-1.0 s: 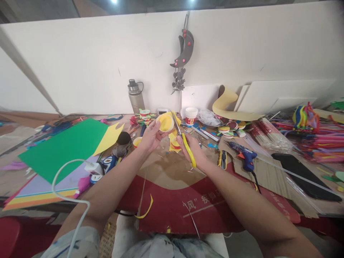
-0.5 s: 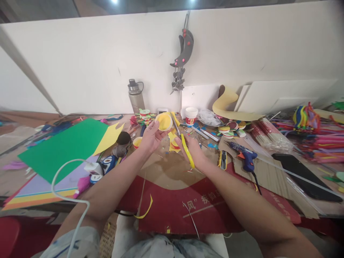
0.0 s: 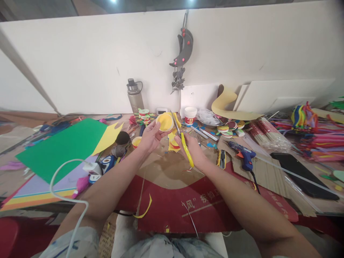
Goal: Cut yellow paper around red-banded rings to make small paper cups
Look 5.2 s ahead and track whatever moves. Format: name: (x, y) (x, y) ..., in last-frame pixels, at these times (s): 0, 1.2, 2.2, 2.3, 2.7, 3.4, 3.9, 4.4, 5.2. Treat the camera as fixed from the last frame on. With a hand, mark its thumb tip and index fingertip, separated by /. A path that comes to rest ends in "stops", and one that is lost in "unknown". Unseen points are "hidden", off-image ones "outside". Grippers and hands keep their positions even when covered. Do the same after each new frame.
yellow paper offcut: (173, 118) (170, 132) (171, 133) (171, 133) (171, 133) (172, 134) (153, 115) (157, 115) (158, 113)
left hand: (161, 120)/(164, 118) (152, 115)/(157, 112) (155, 116)/(159, 115) (154, 116)/(159, 116) (152, 115)/(157, 117) (153, 116)/(157, 112) (155, 116)/(157, 116) (159, 118)/(161, 119) (158, 118)/(160, 117)
right hand: (173, 136)/(178, 142) (171, 137)/(177, 145) (171, 137)/(176, 143) (170, 138)/(176, 144) (169, 141)/(173, 144) (170, 140)/(174, 142) (170, 139)/(177, 145) stops

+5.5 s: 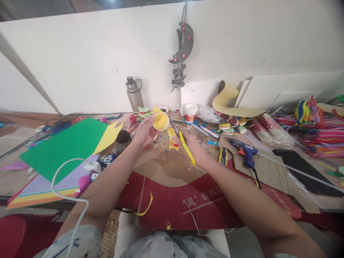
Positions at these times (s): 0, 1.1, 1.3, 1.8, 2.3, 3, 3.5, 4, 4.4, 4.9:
scissors with yellow and red handles: (181, 136) (180, 136) (180, 137) (180, 136) (181, 136) (184, 134) (187, 131) (184, 133) (182, 135) (179, 137)
red-banded paper cup ring with yellow paper: (161, 122) (158, 121) (159, 123) (159, 123) (159, 121) (161, 121) (168, 122) (171, 132) (160, 121) (160, 123)
yellow paper offcut: (157, 111) (168, 137) stops
left hand: (155, 114)/(158, 113) (152, 113)/(156, 114) (153, 115)/(156, 115) (154, 113)/(157, 114) (152, 113)/(158, 114) (151, 114)/(157, 112) (161, 117)/(163, 113) (166, 123)/(172, 126) (153, 117)/(156, 114) (157, 119)/(158, 119)
right hand: (170, 135)/(177, 144) (169, 137)/(177, 142) (169, 137)/(177, 144) (169, 136)/(179, 144) (170, 135)/(177, 142) (174, 132)/(181, 140) (171, 134)/(180, 130) unknown

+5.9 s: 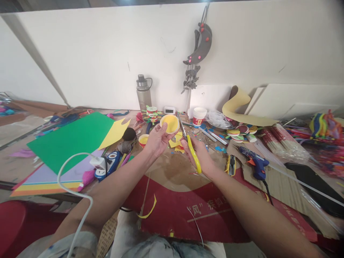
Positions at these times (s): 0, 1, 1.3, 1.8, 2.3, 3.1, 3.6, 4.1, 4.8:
scissors with yellow and red handles: (188, 140) (195, 132) (193, 132) (194, 133) (192, 135) (189, 139) (190, 139) hidden hidden
red-banded paper cup ring with yellow paper: (170, 124) (179, 133) (181, 134) (181, 137) (173, 125) (172, 121) (173, 122) (177, 126) (175, 124)
left hand: (169, 120)/(167, 121) (179, 130)/(176, 127) (182, 136)/(179, 131) (177, 129)/(180, 132) (166, 121)/(171, 121) (165, 121)/(168, 119) (169, 123)/(169, 120) (176, 131)/(172, 126) (176, 130)/(169, 129)
right hand: (178, 141)/(181, 146) (184, 135)/(188, 130) (182, 136)/(188, 130) (183, 139)/(188, 132) unknown

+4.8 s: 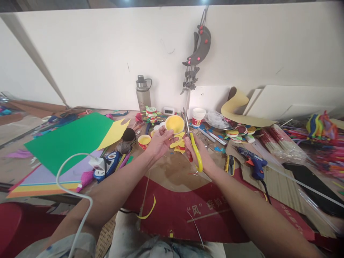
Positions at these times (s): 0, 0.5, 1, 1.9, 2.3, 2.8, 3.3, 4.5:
scissors with yellow and red handles: hidden hidden hidden (192, 133) (189, 138) (187, 140) (187, 139) (192, 134)
red-banded paper cup ring with yellow paper: (175, 125) (174, 124) (180, 131) (176, 135) (169, 128) (170, 129) (171, 128) (178, 137)
left hand: (175, 130)/(169, 129) (175, 130)/(168, 130) (181, 138)/(175, 134) (172, 125)/(175, 124) (162, 117)/(167, 116) (164, 119)/(168, 119) (164, 119)/(168, 119) (172, 126)/(175, 124)

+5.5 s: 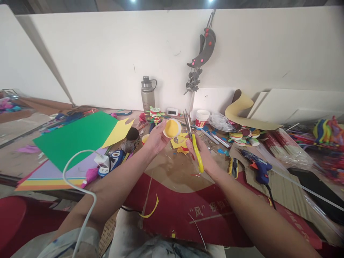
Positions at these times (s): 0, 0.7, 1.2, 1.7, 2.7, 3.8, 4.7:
scissors with yellow and red handles: (193, 138) (190, 141) (193, 143) (188, 170) (182, 175) stops
red-banded paper cup ring with yellow paper: (172, 128) (172, 128) (162, 122) (153, 120) (182, 141) (179, 140) (170, 128)
left hand: (166, 118)/(170, 119) (167, 118)/(169, 120) (154, 113)/(159, 115) (146, 112)/(148, 113) (181, 129)/(183, 134) (175, 126)/(184, 133) (162, 116)/(170, 121)
right hand: (182, 141)/(185, 139) (181, 143)/(183, 145) (183, 143)/(187, 144) (190, 181)/(180, 170) (177, 149)/(182, 131) (175, 150)/(180, 129) (186, 176)/(175, 160)

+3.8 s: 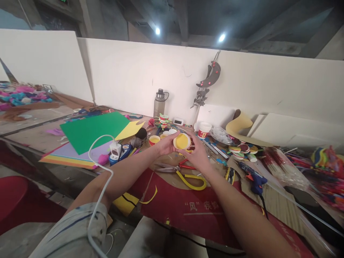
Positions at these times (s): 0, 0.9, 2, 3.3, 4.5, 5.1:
scissors with yellow and red handles: (182, 173) (182, 173) (196, 144) (189, 149) stops
red-banded paper cup ring with yellow paper: (183, 142) (176, 131) (167, 125) (177, 138) stops
left hand: (181, 129)/(188, 137) (171, 119)/(177, 125) (158, 114)/(167, 118) (172, 129)/(177, 132) stops
right hand: (178, 149)/(185, 132) (186, 174)/(177, 160) (190, 153)/(188, 147) (181, 151)/(190, 159) (181, 152)/(190, 161) (182, 151)/(184, 152)

